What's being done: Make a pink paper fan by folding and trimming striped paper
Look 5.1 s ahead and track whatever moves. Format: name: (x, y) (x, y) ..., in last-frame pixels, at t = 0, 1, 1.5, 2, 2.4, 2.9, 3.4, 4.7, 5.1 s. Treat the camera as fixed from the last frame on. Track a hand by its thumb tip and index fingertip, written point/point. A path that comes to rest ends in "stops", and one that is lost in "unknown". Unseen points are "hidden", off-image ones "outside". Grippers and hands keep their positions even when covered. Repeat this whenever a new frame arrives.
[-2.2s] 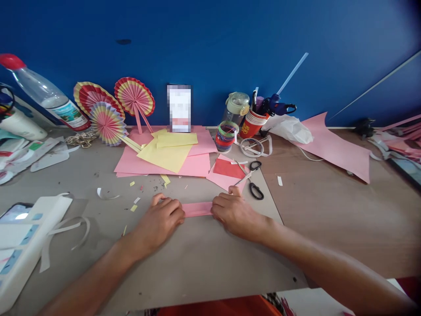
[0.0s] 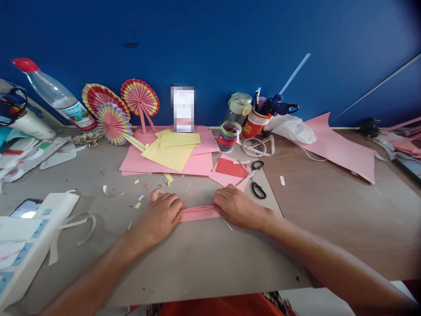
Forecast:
left hand: (180, 208)/(180, 214) (174, 221)/(180, 226) (180, 217)/(179, 224) (185, 209)/(180, 220) (182, 213)/(184, 219) (181, 214)/(183, 222) (182, 214)/(185, 222) (175, 214)/(181, 222) (181, 210)/(184, 219)
right hand: (217, 204)/(219, 208) (228, 219)/(222, 220) (224, 216)/(223, 220) (213, 210)/(218, 211) (214, 210)/(213, 209) (217, 212)/(216, 215) (217, 213)/(216, 215) (215, 211)/(213, 215) (216, 209)/(216, 215)

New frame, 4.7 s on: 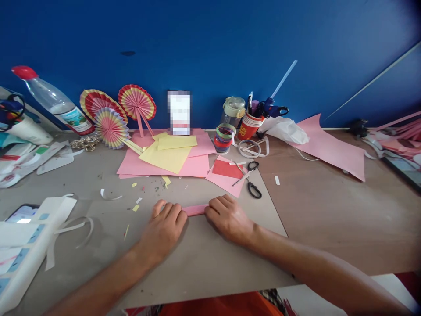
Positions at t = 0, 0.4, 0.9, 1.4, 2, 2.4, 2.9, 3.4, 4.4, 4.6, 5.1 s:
left hand: (172, 215)/(179, 223) (179, 212)/(181, 220) (178, 210)/(182, 216) (178, 208)/(180, 217) (176, 208)/(178, 214) (180, 212)/(182, 215) (180, 208)/(180, 213) (178, 213)/(178, 220) (173, 211)/(175, 220) (174, 213)/(175, 221) (175, 209)/(176, 209)
right hand: (212, 212)/(211, 216) (213, 209)/(213, 216) (210, 207)/(212, 211) (209, 207)/(212, 208) (209, 208)/(215, 206) (213, 207)/(209, 209) (209, 204)/(211, 205) (209, 205)/(211, 210) (210, 208)/(212, 211) (213, 210)/(215, 214) (211, 204)/(213, 200)

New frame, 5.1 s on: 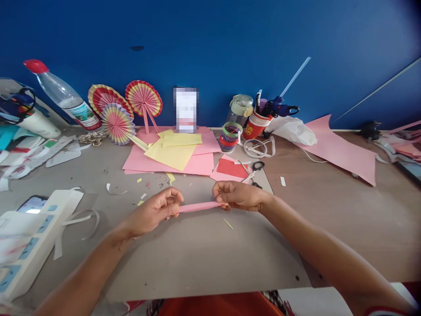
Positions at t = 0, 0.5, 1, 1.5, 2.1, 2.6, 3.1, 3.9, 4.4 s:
pink pleated paper with red and yellow stripes: (200, 207) (200, 219) (184, 236) (175, 213) (175, 199) (179, 204) (173, 204) (176, 198) (174, 203)
left hand: (180, 206)/(181, 206) (181, 215)/(183, 223) (190, 218)/(190, 231) (182, 200)/(181, 207) (178, 188)/(175, 195) (174, 184)/(173, 190) (166, 179)/(165, 184) (161, 179)/(161, 179) (163, 180)/(163, 182)
right hand: (216, 202)/(218, 198) (219, 207)/(220, 203) (202, 222)/(202, 212) (190, 176)/(193, 187) (173, 209)/(182, 209) (185, 214)/(188, 216) (185, 224)/(185, 222) (195, 215)/(190, 212) (208, 197)/(205, 196)

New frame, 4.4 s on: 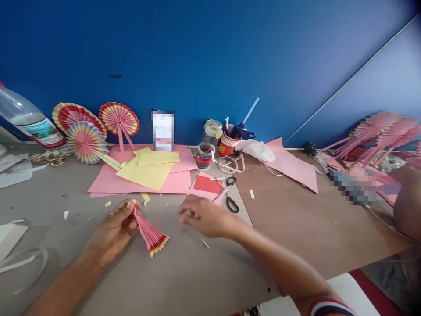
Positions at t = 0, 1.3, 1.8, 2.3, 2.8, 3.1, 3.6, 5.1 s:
pink pleated paper with red and yellow stripes: (147, 228) (157, 225) (158, 226) (159, 226) (153, 229) (147, 225) (150, 229) (107, 202)
black-handled scissors: (227, 191) (223, 196) (225, 197) (231, 199) (166, 206) (151, 212) (151, 216) (149, 224)
left hand: (136, 204)/(137, 206) (144, 211)/(147, 207) (145, 211)/(147, 209) (146, 211)/(148, 209) (142, 207)/(142, 208) (142, 205)/(141, 211) (146, 209)/(144, 214) (110, 201)/(109, 201)
right hand: (183, 218)/(181, 218) (232, 211)/(223, 195) (237, 205)/(225, 196) (236, 206)/(226, 192) (162, 215)/(164, 202) (151, 229)/(151, 215) (161, 230)/(153, 219) (165, 232)/(157, 215)

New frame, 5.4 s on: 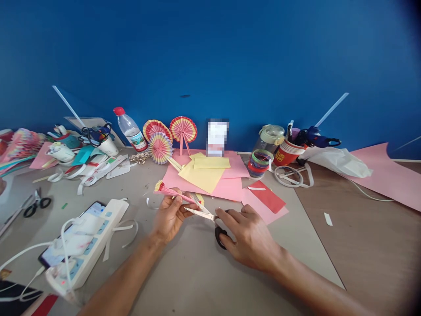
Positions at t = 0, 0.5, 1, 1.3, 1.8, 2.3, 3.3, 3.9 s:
black-handled scissors: (214, 219) (214, 218) (220, 205) (219, 206) (215, 211) (212, 220) stops
right hand: (224, 230)/(217, 213) (225, 229)/(216, 213) (229, 220)/(219, 204) (229, 222)/(218, 206) (227, 224)/(217, 209) (224, 231)/(215, 215) (222, 228)/(215, 215) (223, 226)/(216, 215)

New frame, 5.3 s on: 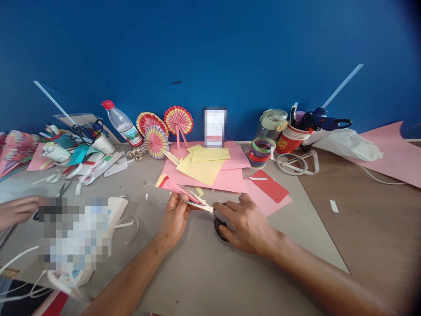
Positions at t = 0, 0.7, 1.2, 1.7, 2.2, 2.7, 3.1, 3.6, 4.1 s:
pink pleated paper with red and yellow stripes: (178, 190) (183, 192) (186, 194) (186, 193) (185, 193) (187, 195) (190, 197) (193, 198) (192, 200)
left hand: (191, 194)/(190, 196) (195, 197)/(194, 195) (197, 199)/(197, 199) (198, 198)/(198, 197) (198, 198)/(197, 198) (199, 200)/(198, 201) (200, 200)/(200, 202) (193, 195)/(196, 197) (193, 195)/(195, 199)

